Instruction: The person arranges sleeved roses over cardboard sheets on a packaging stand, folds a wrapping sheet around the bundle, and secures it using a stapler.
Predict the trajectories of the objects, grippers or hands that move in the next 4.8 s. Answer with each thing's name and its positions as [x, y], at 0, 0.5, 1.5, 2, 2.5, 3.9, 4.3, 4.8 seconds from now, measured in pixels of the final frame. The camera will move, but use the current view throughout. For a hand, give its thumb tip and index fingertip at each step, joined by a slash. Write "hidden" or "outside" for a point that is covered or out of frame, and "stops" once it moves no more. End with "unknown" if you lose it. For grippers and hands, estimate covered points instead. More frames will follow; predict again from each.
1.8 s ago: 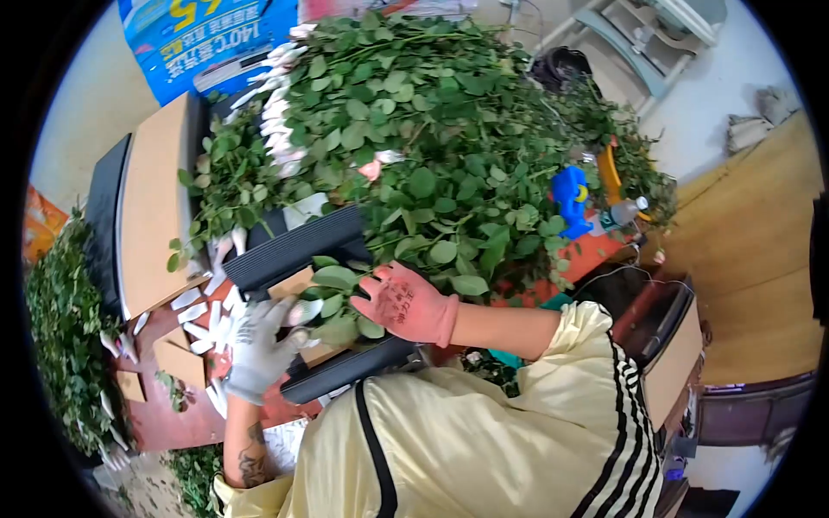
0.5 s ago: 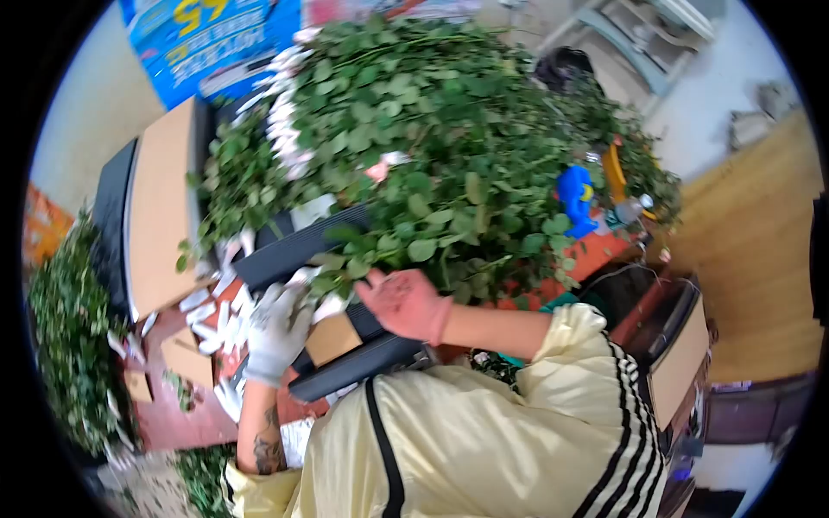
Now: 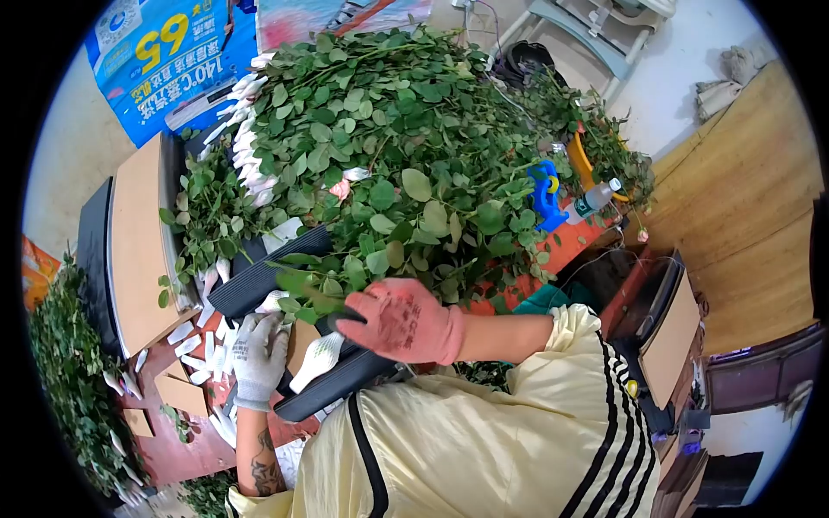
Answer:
pink rose with leafy stem: [323, 354] [394, 348] [787, 111] [250, 297] [210, 213] [295, 341] [293, 337] [287, 336]
pink rose with leafy stem: [273, 303] [293, 314] [249, 322] hidden hidden [294, 368] [285, 366] [285, 363]
left hand: [280, 336]/[277, 317] [302, 336]/[290, 297] [257, 343]/[255, 315] [310, 390]/[298, 345] [299, 394]/[278, 356] [257, 379]/[257, 368] [277, 341]/[269, 346] [271, 352]/[267, 358]
right hand: [368, 335]/[346, 322] [422, 327]/[395, 307] [769, 101]/[781, 104] [270, 278]/[284, 277] [259, 196]/[248, 195] [340, 338]/[318, 321] [332, 360]/[325, 349] [331, 365]/[320, 356]

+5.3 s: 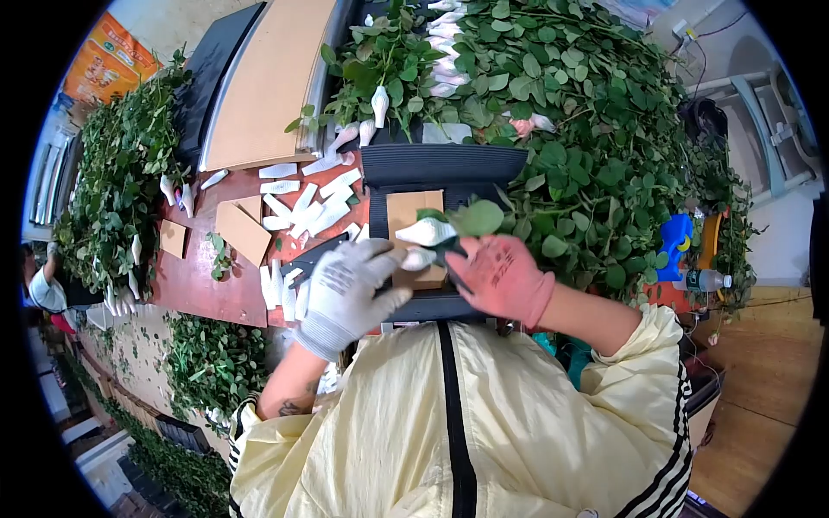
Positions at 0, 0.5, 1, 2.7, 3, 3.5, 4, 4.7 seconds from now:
pink rose with leafy stem: [433, 232] [434, 255] [414, 257] hidden hidden hidden hidden hidden
pink rose with leafy stem: hidden hidden hidden outside [462, 103] [419, 245] [412, 216] [439, 232]
left hand: [405, 292]/[398, 259] [413, 311]/[421, 277] [410, 307]/[422, 287] [440, 310]/[438, 267] [434, 307]/[429, 257] [432, 317]/[425, 268] [427, 313]/[424, 272] [427, 310]/[424, 244]
right hand: [462, 287]/[459, 270] [463, 266]/[451, 236] [452, 262]/[444, 248] outside/[565, 3] [641, 121]/[627, 89] [496, 245]/[476, 211] [461, 227]/[457, 220] [471, 242]/[453, 209]

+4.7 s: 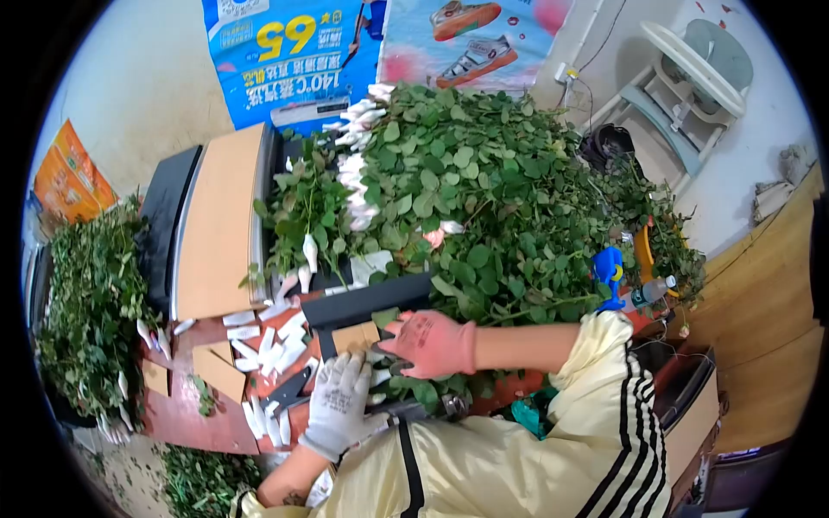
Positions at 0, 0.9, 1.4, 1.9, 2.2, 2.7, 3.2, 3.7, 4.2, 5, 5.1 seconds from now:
pink rose with leafy stem: hidden hidden hidden [385, 202] [413, 215] [416, 96] hidden [380, 273] [361, 331] [404, 401] [399, 386]
bunch of sleeved roses: [434, 129] [424, 106] [452, 167] [449, 146] [449, 146] hidden hidden hidden hidden hidden hidden
small reddish twig: hidden hidden hidden hidden hidden hidden hidden [580, 140] [367, 282] [408, 235] [406, 230]
left hand: [384, 416]/[366, 367] [362, 394]/[365, 365] [384, 411]/[367, 364] [385, 412]/[366, 365] [385, 414]/[365, 368] [388, 415]/[368, 368] [387, 420]/[366, 367] [391, 407]/[368, 363] [388, 409]/[371, 370] [427, 275]/[434, 274] [427, 263]/[435, 263]
right hand: [401, 357]/[380, 336] [416, 94]/[409, 88] [446, 198]/[440, 190] [420, 178]/[415, 173] [433, 192]/[428, 188] [454, 89]/[456, 76] [715, 45]/[720, 47] [496, 260]/[477, 253] [428, 317]/[423, 311] [478, 360]/[459, 342] [477, 354]/[463, 333]

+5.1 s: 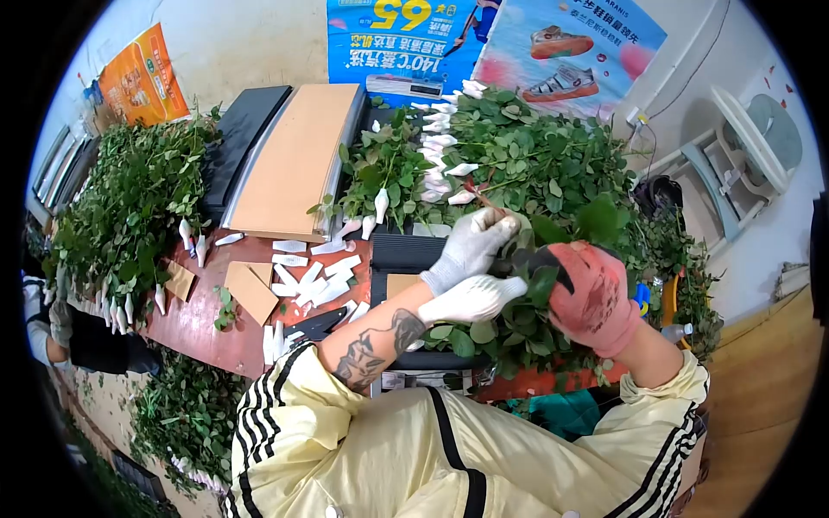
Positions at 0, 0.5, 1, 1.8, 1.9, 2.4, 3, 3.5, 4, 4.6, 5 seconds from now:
pink rose with leafy stem: hidden [424, 342] hidden hidden hidden [408, 342] stops
pink rose with leafy stem: [479, 298] [703, 123] [412, 283] [421, 280] stops
small reddish twig: [484, 202] [372, 192] [288, 190] stops
white mesh sleeve: hidden [414, 342] hidden hidden hidden [398, 330] [384, 322] hidden hidden hidden hidden
white mesh sleeve: hidden [403, 321] [403, 321] [403, 321] [403, 321] [403, 321] [403, 321] [403, 322] [400, 322] [378, 325] hidden
left hand: [512, 219]/[516, 223] [304, 208]/[279, 177] [433, 354]/[420, 309] [430, 334]/[422, 284] [423, 326]/[420, 283] [390, 342]/[383, 334] [347, 328]/[348, 318] [410, 362]/[409, 341] [399, 336]/[396, 319] [351, 323]/[349, 316] [418, 349]/[420, 327]
right hand: [543, 294]/[540, 267] [681, 190]/[698, 159] [461, 289]/[457, 283] [463, 275]/[447, 265] [474, 267]/[461, 250] [435, 348]/[437, 333] [433, 338]/[433, 331] [429, 340]/[427, 318] [432, 331]/[424, 320] [432, 325]/[431, 322] [430, 326]/[432, 320]

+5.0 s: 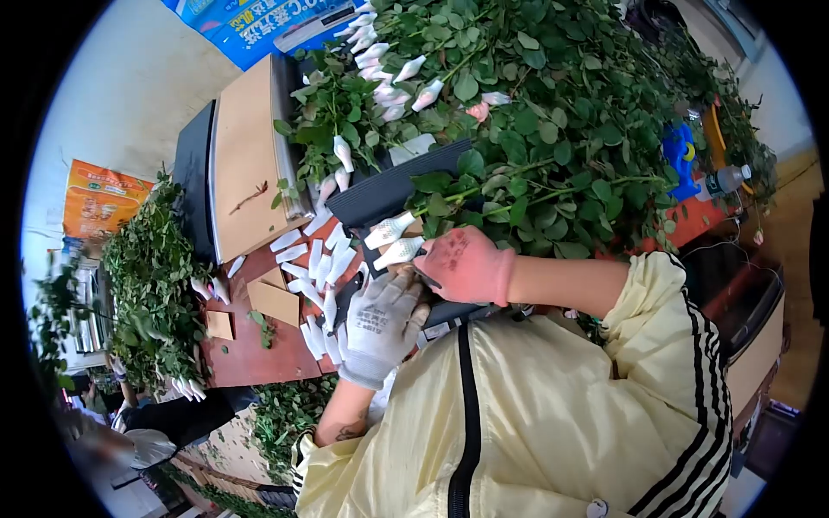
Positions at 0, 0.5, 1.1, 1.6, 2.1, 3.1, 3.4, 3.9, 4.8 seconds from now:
pink rose with leafy stem: [412, 67] [412, 67] [412, 67] [412, 67] [412, 67] [412, 67] [412, 67] [405, 20] hidden
white mesh sleeve: [395, 254] [395, 254] [378, 258] hidden hidden hidden hidden hidden hidden
white mesh sleeve: [385, 233] [385, 233] [385, 233] [385, 233] [367, 245] hidden hidden hidden hidden
white mesh sleeve: hidden hidden hidden hidden hidden [399, 66] [399, 66] [396, 23] [369, 88]
left hand: [422, 309]/[415, 282] [417, 304]/[416, 289] [344, 273]/[340, 266] [414, 292]/[405, 260] [362, 252]/[362, 244] [438, 290]/[400, 243] stops
right hand: [432, 272]/[433, 261] [429, 250]/[428, 246] [429, 250]/[426, 244] [422, 238]/[417, 226] [424, 230]/[420, 226] [431, 235]/[424, 227] [420, 87]/[413, 80] outside unknown

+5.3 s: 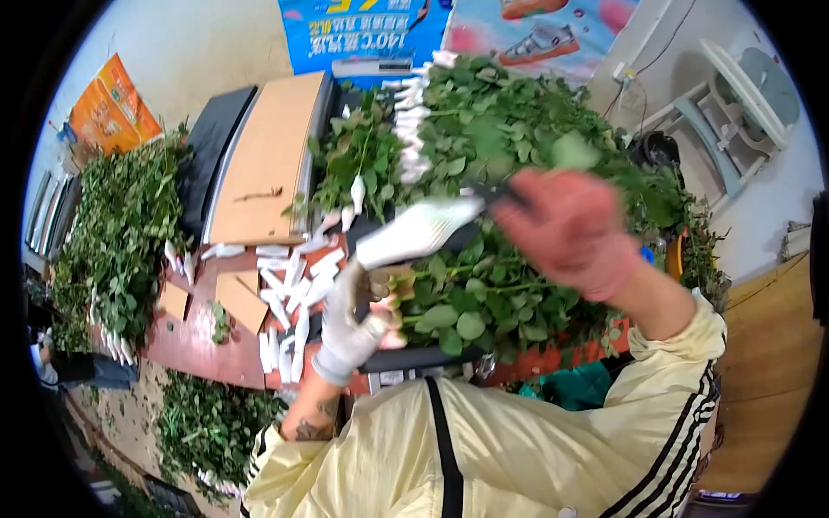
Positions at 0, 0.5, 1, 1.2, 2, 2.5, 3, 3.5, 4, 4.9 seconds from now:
pink rose with leafy stem: [434, 224] [468, 240] [500, 276] [498, 276] [383, 272] stops
brown cardboard piece: [240, 303] [240, 303] [240, 303] [240, 303] [240, 303] [240, 303] [240, 303] [240, 303] [240, 303] [336, 302]
white mesh sleeve: [408, 236] [269, 268] hidden hidden hidden hidden hidden hidden hidden hidden
left hand: [391, 310]/[371, 256] [282, 285]/[278, 271] [489, 304]/[493, 248] [475, 298]/[475, 238] [416, 334]/[399, 294] [410, 330]/[395, 290] [356, 301]/[359, 285] [388, 327]/[390, 316] [320, 338]/[302, 307] [306, 330]/[291, 301]
right hand: [530, 215]/[513, 195] [515, 250]/[506, 224] [527, 270]/[517, 244] [539, 258]/[532, 231] [423, 278]/[409, 267] [429, 275]/[413, 265] [430, 336]/[426, 316] [413, 346]/[409, 326] [434, 346]/[425, 319] [411, 324]/[401, 298]

